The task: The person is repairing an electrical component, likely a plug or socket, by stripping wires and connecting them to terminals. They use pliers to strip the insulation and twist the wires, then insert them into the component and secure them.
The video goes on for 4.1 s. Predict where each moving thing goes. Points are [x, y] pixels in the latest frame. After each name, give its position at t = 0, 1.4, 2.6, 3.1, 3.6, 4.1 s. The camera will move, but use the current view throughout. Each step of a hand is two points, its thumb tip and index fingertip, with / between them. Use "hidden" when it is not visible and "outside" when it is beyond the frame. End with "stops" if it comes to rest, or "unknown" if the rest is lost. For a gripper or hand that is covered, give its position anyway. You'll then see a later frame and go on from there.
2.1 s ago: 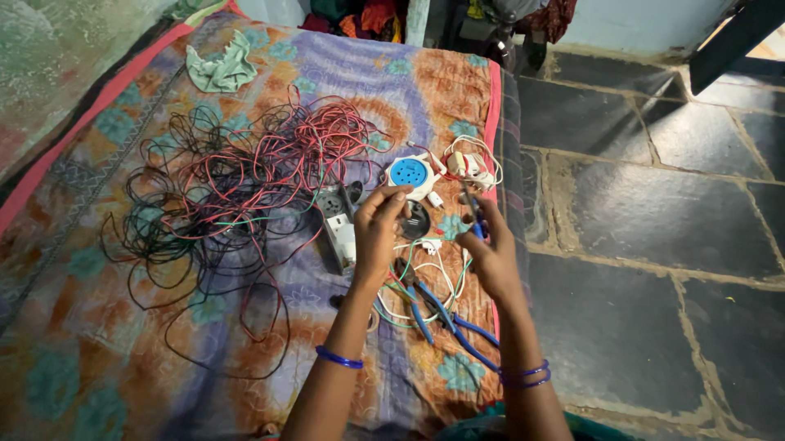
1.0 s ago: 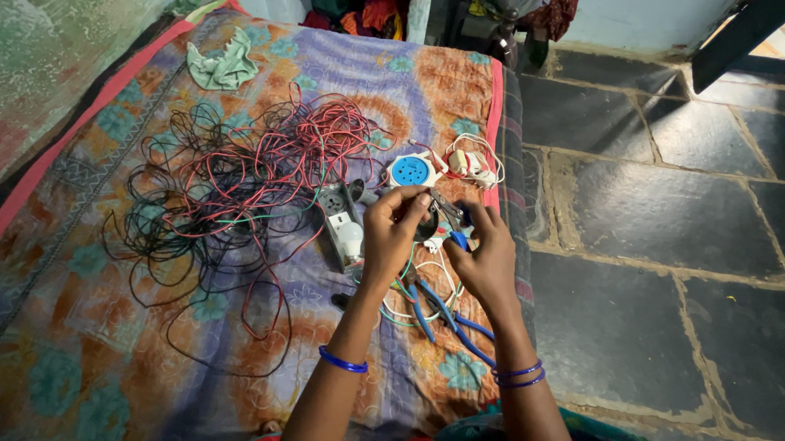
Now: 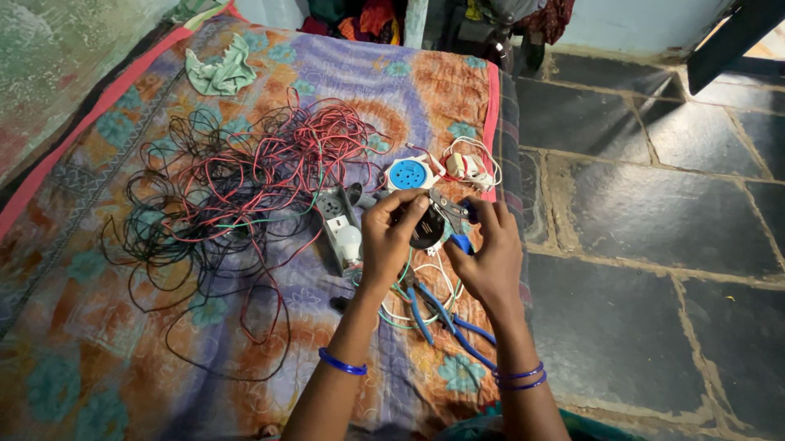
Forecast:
left hand: [423, 201]/[427, 195] [422, 202]/[424, 196] [429, 203]/[432, 212] [430, 206]/[434, 213] [424, 203]/[429, 205] [426, 206]/[435, 209]

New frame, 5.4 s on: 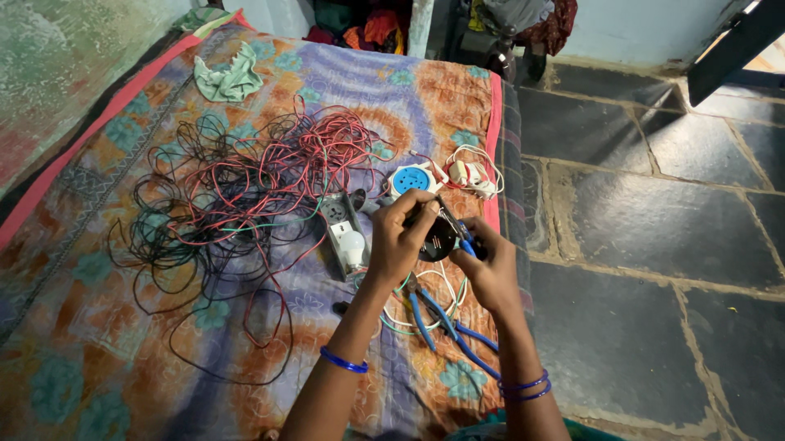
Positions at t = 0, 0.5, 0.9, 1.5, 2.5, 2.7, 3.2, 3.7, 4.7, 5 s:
blue-handled wire stripper: [462, 234] [467, 233] [469, 229] [503, 220] [459, 230] [458, 230] [459, 233] [461, 232] [484, 217] [505, 222]
left hand: [434, 203]/[437, 205] [440, 202]/[442, 200] [443, 200]/[445, 195] [435, 203]/[436, 194] [424, 202]/[427, 203] [426, 204]/[426, 205] [429, 206]/[424, 211] [435, 207]/[433, 216] [445, 225]/[450, 229] [436, 208]/[442, 207]
right hand: [455, 254]/[454, 234] [454, 253]/[462, 216] [456, 251]/[464, 209] [491, 241]/[496, 194] [452, 256]/[461, 204] [451, 255]/[465, 203] [451, 257]/[459, 206] [456, 253]/[464, 213] [471, 245]/[467, 212] [489, 244]/[496, 203]

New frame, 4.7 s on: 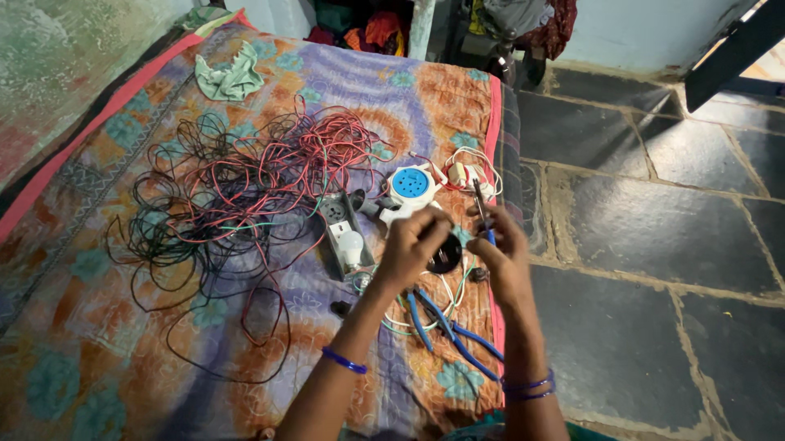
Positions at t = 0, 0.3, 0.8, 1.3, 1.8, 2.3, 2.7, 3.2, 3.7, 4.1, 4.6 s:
blue-handled wire stripper: [486, 218] [508, 223] [468, 227] [467, 230] [464, 232] [465, 231] [569, 199] [471, 229] [455, 230] [458, 230] [475, 225]
round black bulb holder with wires: [444, 254] [444, 226] [436, 231] [435, 240] [441, 246] [443, 246] [431, 253] [420, 234] [430, 236] [431, 239] [437, 246]
left hand: [447, 226]/[452, 230] [438, 209]/[444, 208] [436, 206]/[444, 204] [433, 204]/[436, 200] [440, 209]/[441, 206] [443, 206]/[444, 204] [433, 211]/[437, 208] [409, 193]/[421, 188] [419, 206]/[427, 193] [424, 206]/[432, 196] [441, 216]/[446, 218]
right hand: [473, 246]/[469, 213] [491, 245]/[498, 204] [461, 250]/[475, 206] [459, 248]/[467, 219] [455, 256]/[454, 230] [453, 252]/[459, 226] [548, 221]/[551, 191] [462, 250]/[468, 213] [449, 253]/[460, 214] [452, 250]/[463, 215] [462, 240]/[477, 207]

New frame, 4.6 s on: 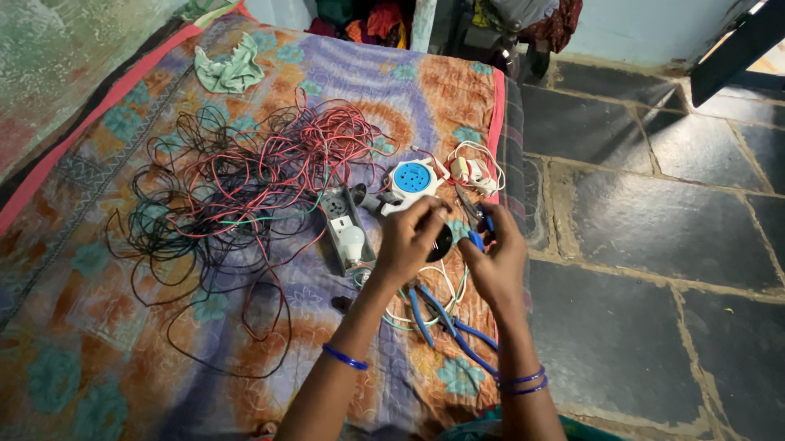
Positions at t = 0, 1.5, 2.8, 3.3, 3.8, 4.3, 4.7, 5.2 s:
blue-handled wire stripper: [476, 222] [500, 253] [469, 295] stops
round black bulb holder with wires: [437, 243] [418, 244] [431, 220] [441, 228] [432, 224] [431, 225] [430, 232] [433, 236]
left hand: [441, 213]/[446, 215] [415, 196]/[418, 197] [444, 191]/[444, 190] [449, 188]/[452, 187] [441, 194]/[443, 194] [428, 195]/[440, 195] [433, 193]/[439, 194] [441, 202]/[448, 200]
right hand: [462, 236]/[477, 204] [491, 258]/[510, 250] [491, 216]/[491, 211] [451, 208]/[448, 206] [447, 218]/[444, 213] [455, 217]/[448, 214] [450, 220]/[449, 212] [456, 216]/[455, 211]

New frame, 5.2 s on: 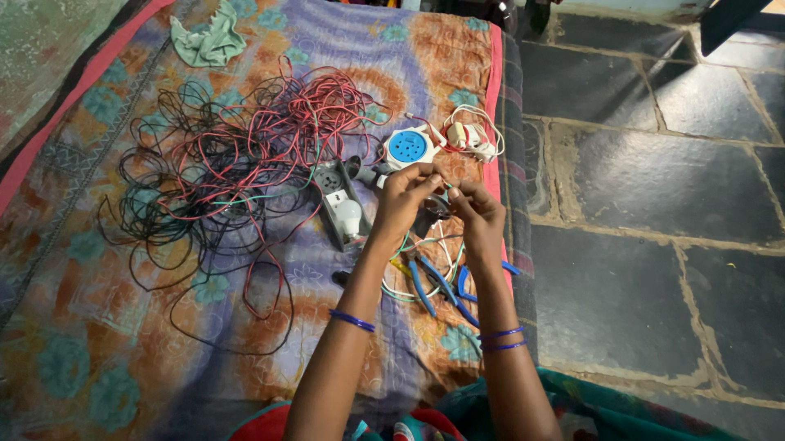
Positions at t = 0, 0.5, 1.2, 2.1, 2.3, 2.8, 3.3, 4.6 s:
left hand: [437, 177]/[445, 175] [443, 180]/[445, 179] [439, 180]/[446, 182] [445, 185]/[450, 187] [441, 185]/[449, 187] [441, 175]/[445, 175] [434, 170]/[441, 167] [454, 175]/[450, 181]

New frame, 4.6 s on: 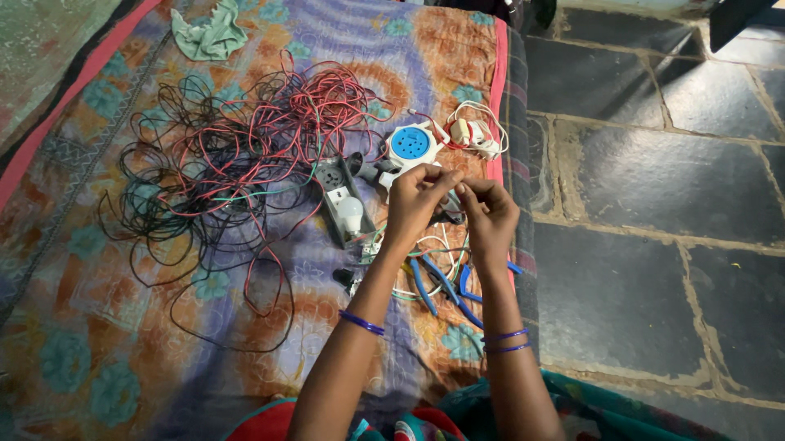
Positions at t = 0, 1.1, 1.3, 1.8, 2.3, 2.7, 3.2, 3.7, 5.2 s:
round black bulb holder with wires: [446, 208] [443, 215] [447, 219] [426, 227] [436, 217] [441, 209] [439, 204] [433, 210] [435, 189]
left hand: [457, 174]/[453, 179] [440, 169]/[446, 168] [437, 169]/[440, 168] [396, 140]/[403, 142] [437, 163]/[446, 170] [412, 142]/[424, 146] [451, 169]/[447, 172] [402, 139]/[398, 150] [414, 180]/[426, 169]
right hand: [462, 187]/[463, 183] [456, 189]/[449, 193] [454, 191]/[446, 192] [451, 196]/[447, 198] [451, 192]/[445, 190] [458, 191]/[452, 189] [456, 189]/[450, 187] [448, 192]/[445, 192] [458, 184]/[460, 176]

